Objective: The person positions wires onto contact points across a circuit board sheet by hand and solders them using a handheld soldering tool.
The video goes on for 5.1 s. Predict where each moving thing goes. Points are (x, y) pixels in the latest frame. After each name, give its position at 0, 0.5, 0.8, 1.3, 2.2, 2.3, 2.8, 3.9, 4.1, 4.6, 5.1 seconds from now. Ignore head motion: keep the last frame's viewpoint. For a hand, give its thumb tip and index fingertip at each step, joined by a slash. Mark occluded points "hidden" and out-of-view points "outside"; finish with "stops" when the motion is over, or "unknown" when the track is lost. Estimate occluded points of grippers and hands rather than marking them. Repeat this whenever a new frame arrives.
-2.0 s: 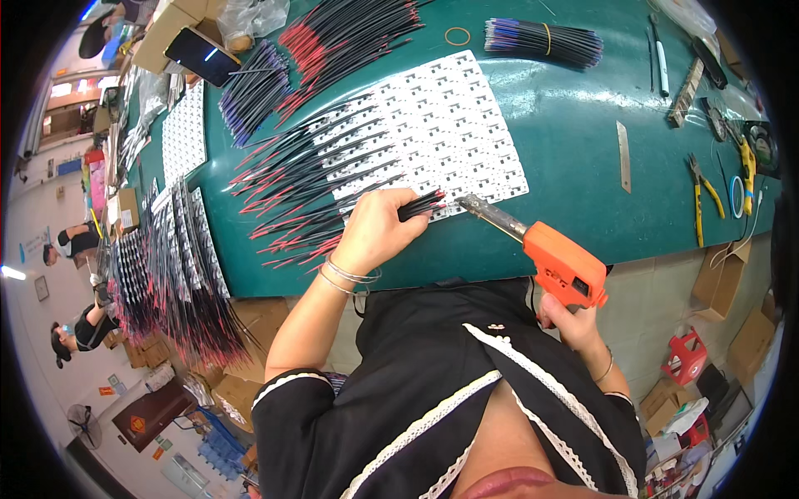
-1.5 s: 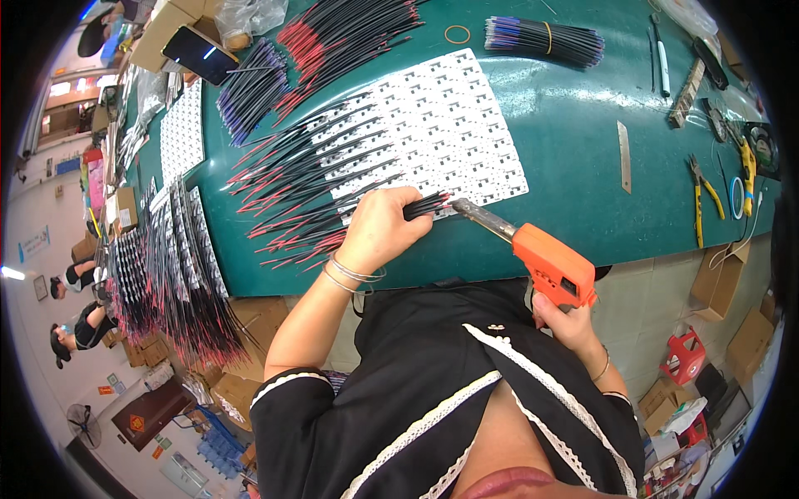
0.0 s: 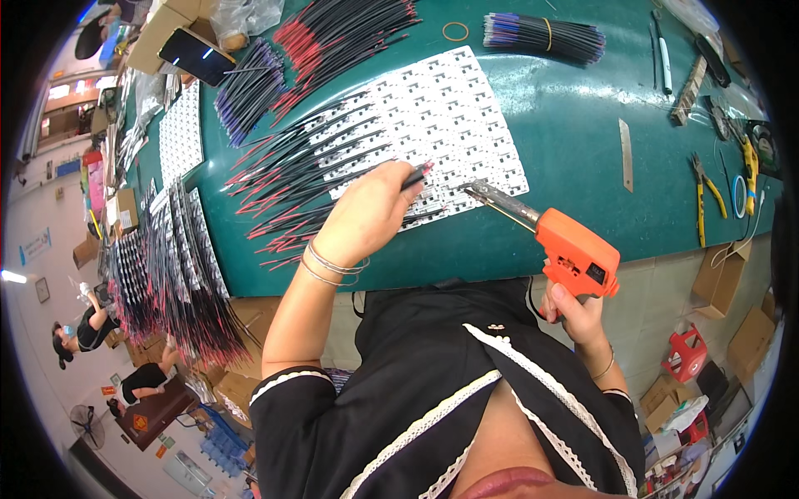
orange soldering gun: (573, 247) (558, 243) (558, 244) (549, 243) (551, 245) (551, 245) (568, 233) (546, 227) (543, 227) (550, 228) (553, 227)
left hand: (420, 191)/(407, 184) (419, 196)/(407, 191) (426, 195)/(414, 194) (427, 195)/(412, 194) (429, 197)/(414, 196) (429, 197)/(415, 195) (415, 174)/(408, 164) (418, 184)/(401, 186) (418, 182)/(401, 187) (419, 182)/(406, 179) (419, 183)/(409, 176)
right hand: (554, 286)/(549, 274) (544, 282)/(539, 267) (541, 286)/(539, 265) (534, 283)/(532, 255) (537, 286)/(535, 258) (537, 287)/(536, 258) (549, 274)/(545, 261) (531, 268)/(530, 237) (532, 269)/(529, 238) (536, 270)/(534, 241) (538, 270)/(534, 242)

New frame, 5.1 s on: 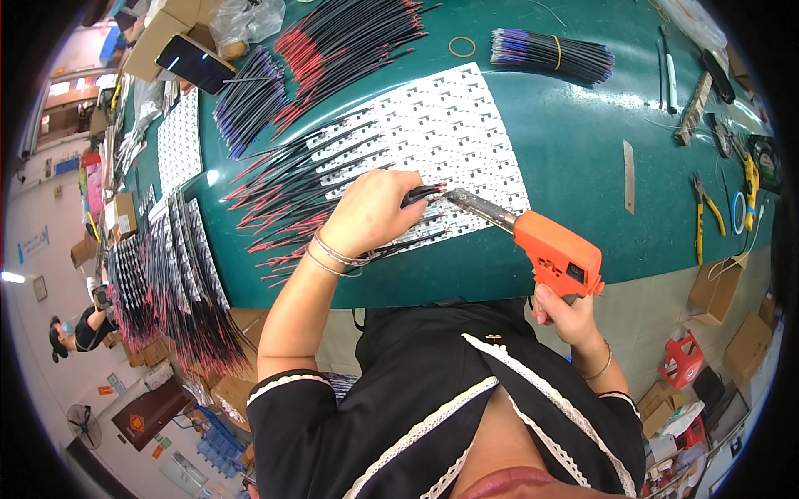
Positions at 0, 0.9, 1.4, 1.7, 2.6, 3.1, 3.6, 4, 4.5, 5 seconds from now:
orange soldering gun: (553, 248) (575, 233) (560, 234) (554, 237) (551, 235) (544, 236) (564, 224) (549, 220) (537, 217) (545, 220)
small bunch of black wires with red tips: (416, 195) (408, 166) (392, 178) (400, 182) (407, 181) (411, 179) (403, 168) (392, 170) (397, 169) (401, 169)
left hand: (421, 203)/(412, 195) (416, 178)/(403, 165) (408, 186)/(395, 179) (414, 188)/(403, 181) (417, 188)/(405, 184) (419, 187)/(406, 183) (415, 181)/(406, 173) (408, 175)/(395, 167) stops
right hand: (537, 291)/(534, 263) (556, 276)/(552, 277) (543, 274)/(536, 251) (537, 275)/(534, 259) (535, 272)/(531, 259) (534, 271)/(530, 268) (546, 265)/(538, 243) (536, 258)/(528, 238) (526, 255)/(523, 244) (533, 256)/(527, 245)

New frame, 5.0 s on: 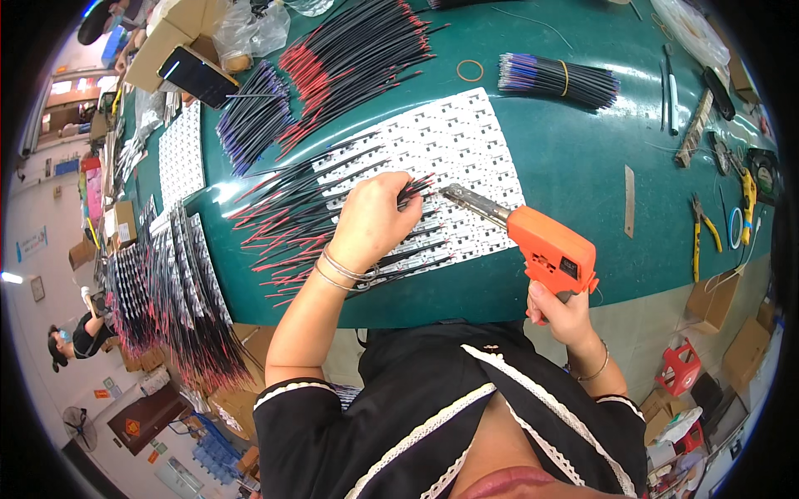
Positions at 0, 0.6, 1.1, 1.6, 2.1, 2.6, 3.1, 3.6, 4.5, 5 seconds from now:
orange soldering gun: (547, 246) (561, 241) (564, 229) (550, 228) (538, 224) (547, 224) (541, 227) (568, 205) (540, 205) (539, 205)
small bunch of black wires with red tips: (407, 193) (411, 192) (393, 177) (396, 182) (403, 183) (404, 180) (408, 183) (390, 178) (391, 172) (393, 172)
left hand: (419, 198)/(405, 195) (418, 199)/(408, 192) (404, 184)/(397, 174) (410, 185)/(402, 179) (413, 185)/(404, 179) (412, 184)/(404, 177) (414, 190)/(409, 178) (405, 186)/(397, 176) (404, 173)/(397, 162) (405, 172)/(398, 163)
right hand: (534, 281)/(529, 270) (541, 280)/(535, 268) (545, 270)/(536, 254) (536, 265)/(530, 259) (526, 261)/(522, 255) (534, 264)/(528, 256) (529, 263)/(526, 258) (550, 250)/(539, 226) (528, 243)/(526, 236) (527, 244)/(524, 238)

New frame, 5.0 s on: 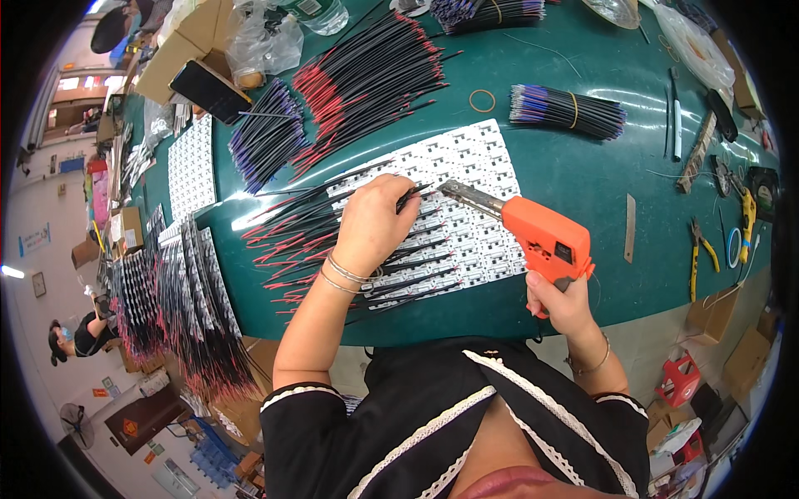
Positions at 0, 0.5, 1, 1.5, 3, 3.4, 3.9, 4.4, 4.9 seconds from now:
orange soldering gun: (543, 235) (542, 237) (547, 235) (565, 209) (534, 215) (545, 215) (537, 219) (588, 200) (559, 177)
small bunch of black wires with red tips: (404, 198) (404, 196) (408, 197) (384, 160) hidden (401, 184) (405, 184) (392, 184) (373, 138)
left hand: (416, 199)/(409, 190) (416, 199)/(412, 190) (416, 199)/(414, 192) (393, 162)/(384, 156) unknown
right hand: (531, 272)/(527, 265) (530, 273)/(530, 269) (535, 272)/(528, 262) (547, 251)/(539, 233) (522, 258)/(520, 244) (534, 253)/(528, 247) (529, 255)/(528, 253) (564, 240)/(558, 213) (543, 217)/(543, 214)

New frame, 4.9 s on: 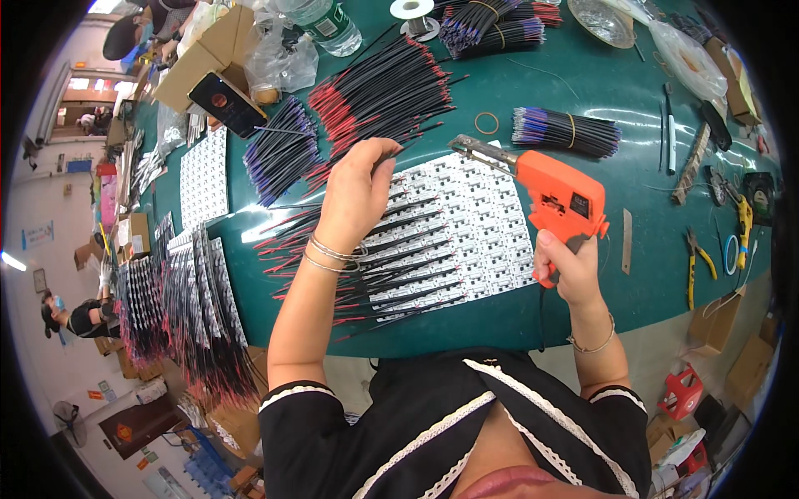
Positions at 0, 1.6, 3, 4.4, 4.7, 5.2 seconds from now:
orange soldering gun: (558, 193) (531, 217) (562, 213) (599, 207) (582, 209) (618, 241)
small bunch of black wires with red tips: (385, 157) (406, 190) (409, 188) (397, 151) (374, 184) (272, 146)
left hand: (395, 165)/(395, 152) (415, 191)/(412, 186) (417, 190)/(416, 187) (396, 163)/(396, 147) (374, 190)/(369, 183) (287, 150)/(299, 143)
right hand: (543, 231)/(544, 229) (520, 251)/(523, 255) (546, 249)/(541, 237) (583, 239)/(572, 214) (565, 243)/(555, 217) (594, 272)/(589, 241)

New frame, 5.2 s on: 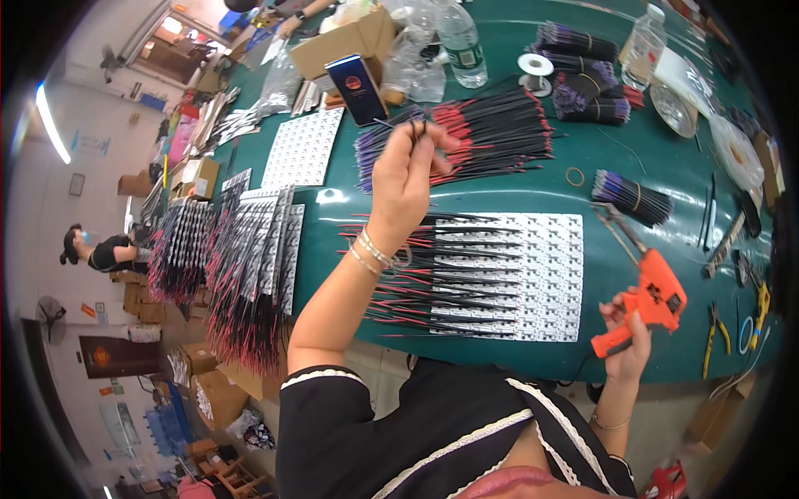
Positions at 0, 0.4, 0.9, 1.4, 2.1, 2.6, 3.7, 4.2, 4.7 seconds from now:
orange soldering gun: (657, 289) (691, 284) (674, 268) (602, 274) (590, 268) (596, 271) (590, 270) (593, 271) (618, 285)
small bunch of black wires with red tips: (417, 131) (477, 128) (485, 133) (493, 220) (496, 218) (497, 218) (501, 217) (501, 217) (503, 206)
left hand: (430, 139)/(440, 137) (487, 130)/(485, 126) (502, 133)/(506, 124) (501, 222)/(500, 216) (501, 220)/(500, 216) (501, 220)/(500, 215) (502, 219)/(503, 216) (502, 219)/(503, 215) (500, 209)/(506, 201)
right hand: (634, 313)/(633, 288) (667, 303)/(665, 274) (651, 290)/(645, 264) (586, 299)/(580, 293) (576, 293)/(574, 299) (580, 296)/(575, 293) (577, 294)/(575, 296) (579, 295)/(576, 297) (601, 310)/(595, 293)

